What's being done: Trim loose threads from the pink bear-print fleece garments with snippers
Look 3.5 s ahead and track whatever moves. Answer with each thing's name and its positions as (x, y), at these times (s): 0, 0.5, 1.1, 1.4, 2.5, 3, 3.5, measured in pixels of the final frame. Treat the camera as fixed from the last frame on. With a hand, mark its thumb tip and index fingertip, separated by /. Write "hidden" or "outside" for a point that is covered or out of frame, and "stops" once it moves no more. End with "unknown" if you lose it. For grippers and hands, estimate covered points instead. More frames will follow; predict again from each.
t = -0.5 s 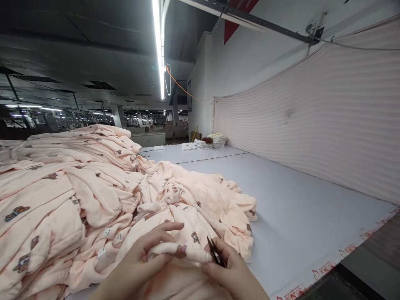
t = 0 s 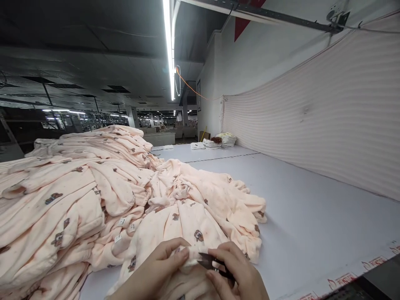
black thread snippers: (214, 265) (222, 263) (216, 275) (212, 281) hidden (228, 282) (216, 270)
left hand: (190, 248)/(193, 258) (194, 282)/(190, 276) (184, 283)/(182, 299) (182, 285)/(183, 298) outside/(194, 286) (187, 289)/(193, 285) (184, 265)/(199, 247)
right hand: (210, 270)/(205, 252) (207, 266)/(209, 261) (213, 279)/(206, 269) (210, 285)/(205, 269) unknown

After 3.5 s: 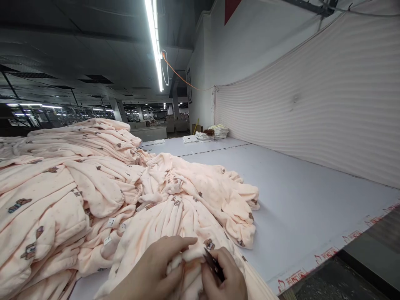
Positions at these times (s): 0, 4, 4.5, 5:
black thread snippers: (213, 264) (226, 237) (233, 236) (240, 235)
pink bear-print fleece garment: (178, 242) (178, 234) (181, 222) (177, 229)
left hand: (179, 264)/(194, 243) (191, 242)/(195, 246) (192, 227)/(199, 234) (161, 192)/(176, 200)
right hand: (206, 258)/(204, 265) (219, 230)/(216, 227) unknown

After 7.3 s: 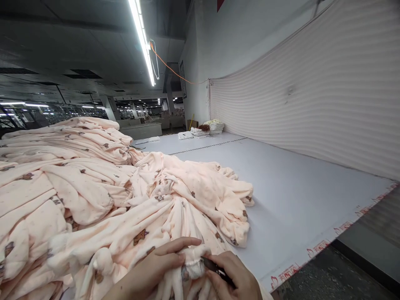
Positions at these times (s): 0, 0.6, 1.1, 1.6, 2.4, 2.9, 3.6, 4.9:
black thread snippers: (217, 270) (217, 263) (232, 260) (231, 293) (227, 295) (221, 299) outside outside
pink bear-print fleece garment: (162, 246) (159, 249) (156, 241) (154, 248) (150, 262) (146, 264) (143, 264) (136, 272)
left hand: (184, 260)/(197, 243) (186, 268)/(199, 230) (196, 256)/(199, 248) (148, 239)/(162, 236) (177, 279)/(177, 272) (176, 278)/(178, 272) outside (171, 282)/outside
right hand: (212, 271)/(207, 261) (212, 266)/(206, 257) (226, 249)/(225, 262) (221, 297)/(221, 295) (205, 294)/(211, 293) (213, 299)/(204, 290) outside (218, 299)/outside

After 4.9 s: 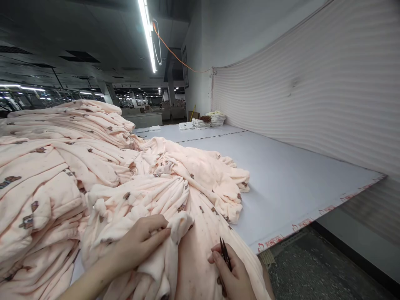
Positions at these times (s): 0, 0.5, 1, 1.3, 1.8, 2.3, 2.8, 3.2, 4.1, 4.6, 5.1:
black thread snippers: (225, 256) (205, 246) (213, 190) (205, 210) (198, 207) (200, 203) (190, 207) (191, 198) (190, 200) (180, 203) (177, 208)
pink bear-print fleece garment: (144, 229) (141, 226) (160, 191) (171, 169) (160, 164) stops
pink bear-print fleece garment: hidden hidden (204, 233) (204, 233) (192, 211) (190, 209) (186, 208) (184, 207) (183, 206) (181, 200) (180, 201)
left hand: (175, 232)/(166, 248) (148, 221)/(151, 225) (193, 188)/(192, 186) (196, 171)/(195, 170) (171, 225)/(166, 222) (171, 225)/(170, 213) (173, 213)/(171, 208) (170, 201)/(176, 205) (161, 209)/(160, 209) (171, 218)/(174, 214) (163, 222)/(166, 218)
right hand: (212, 249)/(210, 254) (200, 239)/(193, 246) (208, 186)/(206, 193) (196, 211)/(194, 207) (194, 207)/(195, 212) (199, 205)/(196, 203) (192, 204)/(187, 199) (186, 202)/(185, 199) (189, 199)/(187, 203) (179, 205)/(174, 198) (180, 208)/(175, 210)

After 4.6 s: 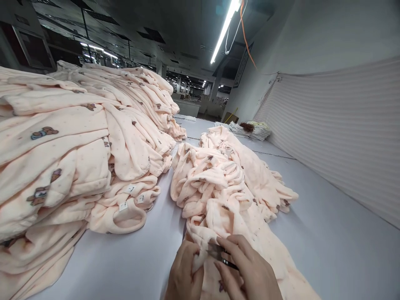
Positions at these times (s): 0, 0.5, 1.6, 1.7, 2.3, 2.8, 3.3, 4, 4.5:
black thread snippers: (224, 257) (211, 253) (211, 257) (213, 254) (220, 251) (226, 247) (228, 239) outside (228, 251)
pink bear-print fleece garment: (216, 238) (211, 236) (211, 238) (212, 238) (212, 236) (214, 241) (220, 244) (231, 229) (224, 221)
pink bear-print fleece garment: hidden hidden hidden hidden hidden hidden hidden (231, 281) (211, 268)
left hand: (198, 261)/(203, 258) (185, 260)/(193, 261) (190, 259)/(200, 245) (190, 258)/(200, 245) (198, 258)/(199, 255) (197, 232)/(202, 225) (200, 234)/(203, 220) (208, 210)/(210, 199) (199, 286)/(196, 279)
right hand: (222, 260)/(215, 242) (216, 257)/(207, 254) (217, 260)/(212, 256) (218, 260)/(211, 255) (220, 251)/(219, 241) (223, 247)/(218, 239) (226, 242)/(219, 239) outside (229, 255)/(220, 246)

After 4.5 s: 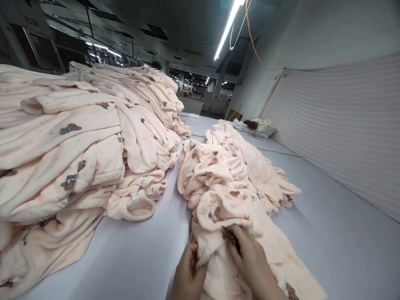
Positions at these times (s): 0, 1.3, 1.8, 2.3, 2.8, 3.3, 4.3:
black thread snippers: (232, 238) (217, 252) (213, 253) (229, 232) (228, 241) (228, 237) (211, 295)
pink bear-print fleece garment: (216, 254) (212, 260) (210, 262) (214, 258) (213, 259) (217, 262) (227, 229)
left hand: (206, 267)/(202, 261) (204, 250)/(200, 249) (206, 250)/(203, 248) (205, 244)/(213, 241) (202, 232)/(216, 228) (209, 239)/(219, 232) (217, 204)/(218, 195)
right hand: (233, 242)/(225, 234) (216, 253)/(209, 248) (215, 254)/(206, 245) (231, 239)/(224, 234) (222, 241)/(215, 238) (226, 235)/(219, 231) outside/(210, 279)

